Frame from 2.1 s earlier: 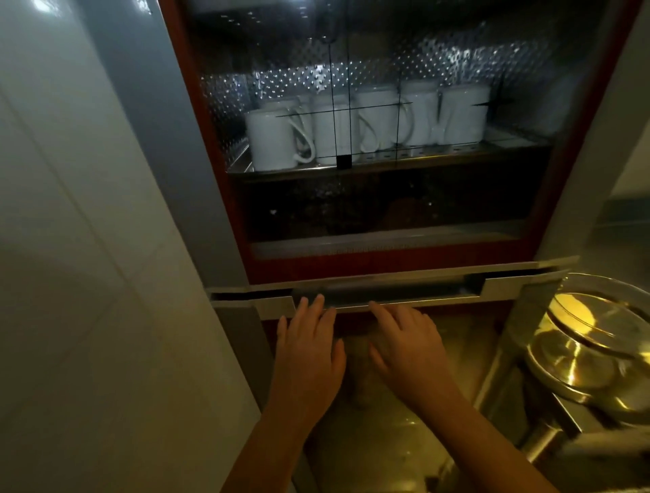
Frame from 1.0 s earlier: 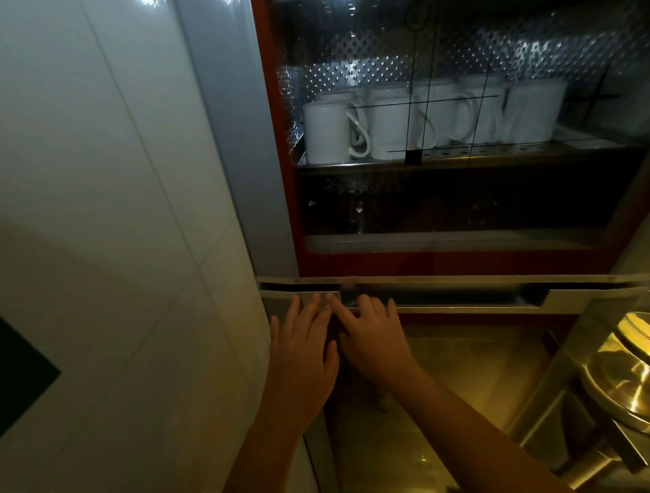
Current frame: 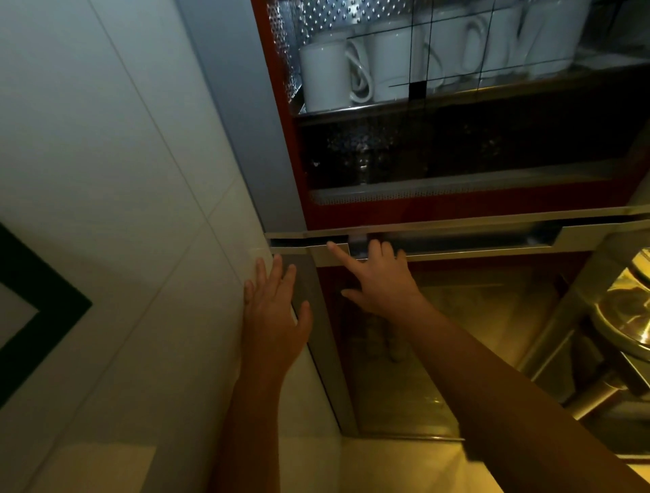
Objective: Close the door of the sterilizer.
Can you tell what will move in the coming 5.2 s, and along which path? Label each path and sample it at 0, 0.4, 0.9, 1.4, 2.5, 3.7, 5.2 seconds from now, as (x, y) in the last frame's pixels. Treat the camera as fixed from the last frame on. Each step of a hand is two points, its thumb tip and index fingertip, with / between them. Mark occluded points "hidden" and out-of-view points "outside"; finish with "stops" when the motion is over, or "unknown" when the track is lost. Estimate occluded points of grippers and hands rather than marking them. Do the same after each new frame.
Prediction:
sterilizer lower glass door: (421, 341) (430, 347) (446, 369) (443, 379) (466, 432) (525, 471) outside
left hand: (305, 296)/(291, 256) (307, 297)/(288, 262) (314, 303)/(291, 264) (306, 320)/(286, 274) (315, 404)/(295, 335) outside/(561, 404) outside
right hand: (339, 284)/(332, 232) (341, 297)/(330, 245) (365, 354)/(347, 295) (312, 334)/(308, 284) (319, 381)/(328, 313) outside/(603, 417) outside

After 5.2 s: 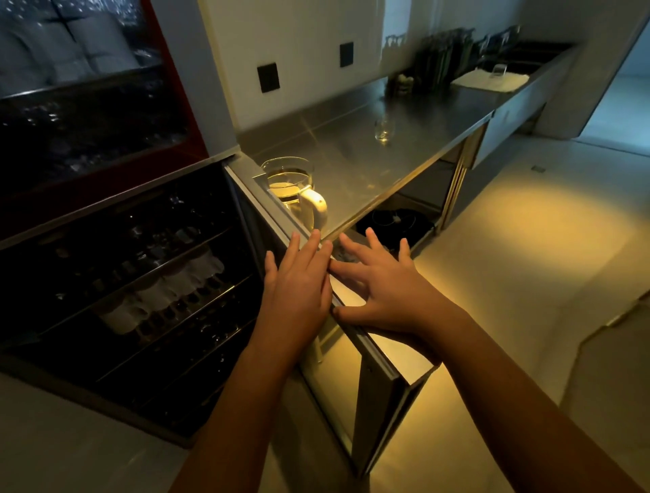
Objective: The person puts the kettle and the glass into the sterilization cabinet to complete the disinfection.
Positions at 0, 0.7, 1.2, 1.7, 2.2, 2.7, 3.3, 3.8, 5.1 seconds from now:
sterilizer lower glass door: (325, 341) (348, 320) (352, 322) (274, 212) stops
left hand: (328, 265)/(328, 227) (371, 242)/(374, 207) (365, 237)/(367, 205) (331, 222)/(328, 191) (262, 193)/(265, 164) (261, 176)/(270, 154) (288, 148)/(296, 130) (289, 151)/(296, 142) (287, 156)/(293, 145)
right hand: (327, 304)/(314, 255) (368, 280)/(358, 236) (365, 282)/(359, 223) (338, 258)/(332, 209) (271, 213)/(257, 173) (262, 184)/(259, 160) (292, 171)/(292, 153) (296, 190)/(297, 171) (301, 199)/(301, 180)

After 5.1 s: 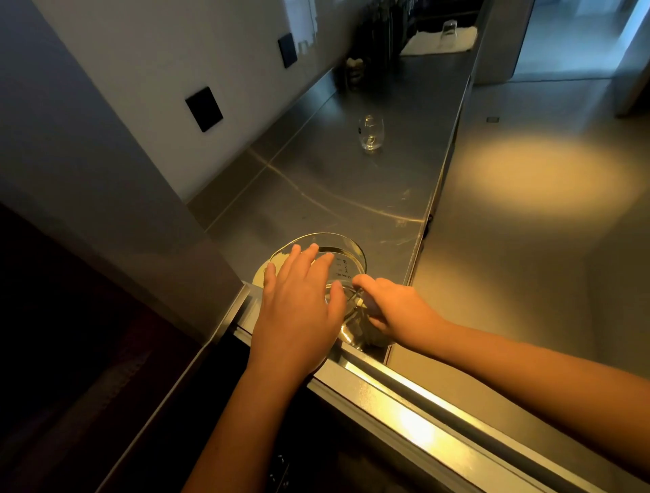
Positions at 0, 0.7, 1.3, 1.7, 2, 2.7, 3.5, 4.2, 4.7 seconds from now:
glass kettle with white handle: (337, 285) (343, 239) (379, 166) (381, 187) (381, 205) hidden hidden hidden hidden
left hand: (337, 272)/(330, 240) (292, 236)/(297, 208) (285, 240)/(323, 245) (260, 274)/(318, 283) (208, 341)/(306, 312) unknown
right hand: (359, 310)/(346, 277) (383, 244)/(370, 194) (450, 160)/(446, 81) (475, 180)/(482, 53) (497, 189)/outside unknown

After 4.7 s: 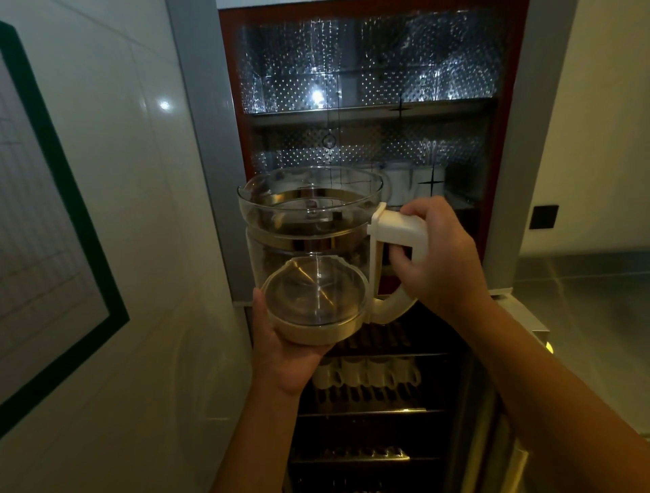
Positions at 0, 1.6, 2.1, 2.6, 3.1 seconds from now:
glass kettle with white handle: (317, 256) (327, 244) (299, 256) (309, 284) (338, 270)
right hand: (383, 243)/(401, 208) (420, 271)/(428, 274) (390, 296)/(407, 303) (366, 293)/(392, 287) (395, 253)/(417, 239)

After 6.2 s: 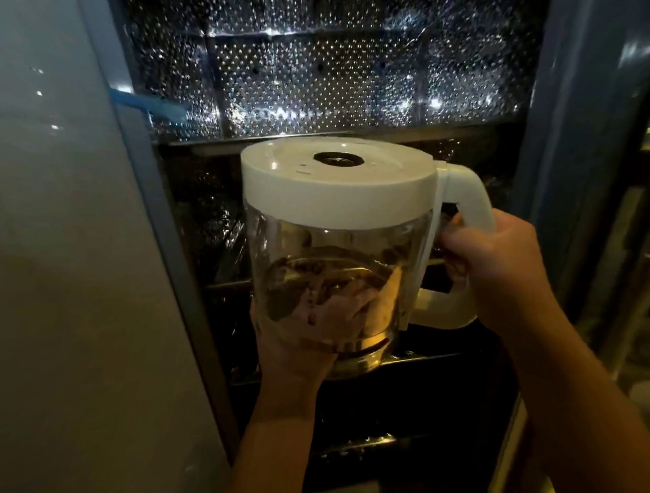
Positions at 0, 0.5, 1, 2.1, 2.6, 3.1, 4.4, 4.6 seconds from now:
glass kettle with white handle: hidden hidden (363, 351) (359, 351) (351, 351) (346, 348) (324, 328) (318, 326)

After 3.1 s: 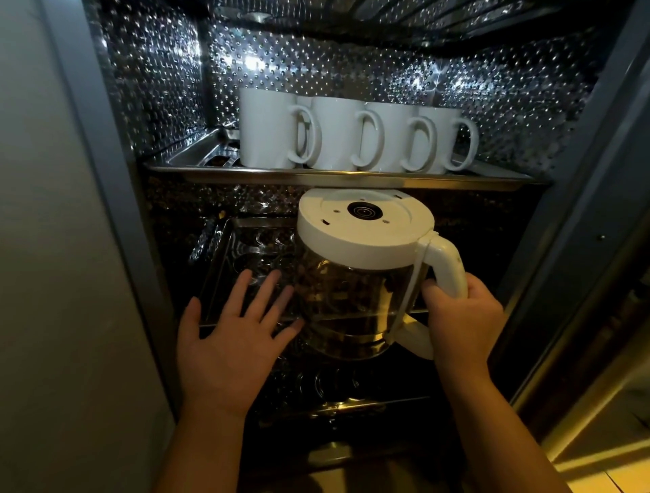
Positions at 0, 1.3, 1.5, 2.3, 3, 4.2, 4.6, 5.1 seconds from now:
glass kettle with white handle: (361, 272) (324, 251) (314, 249) (282, 237) (279, 238) (290, 236) stops
left hand: (206, 292)/(256, 264) (200, 286)/(255, 258) (196, 285)/(245, 256) (182, 287)/(229, 263) (191, 281)/(231, 259) (310, 318)/(295, 293) (324, 308)/(306, 294) (379, 193)/(323, 163)
right hand: (418, 273)/(432, 274) (368, 240)/(379, 243) (349, 232)/(363, 236) (286, 217)/(307, 222) (280, 243)/(308, 235) (323, 329)/(330, 302) (348, 329)/(356, 300) (417, 201)/(424, 122)

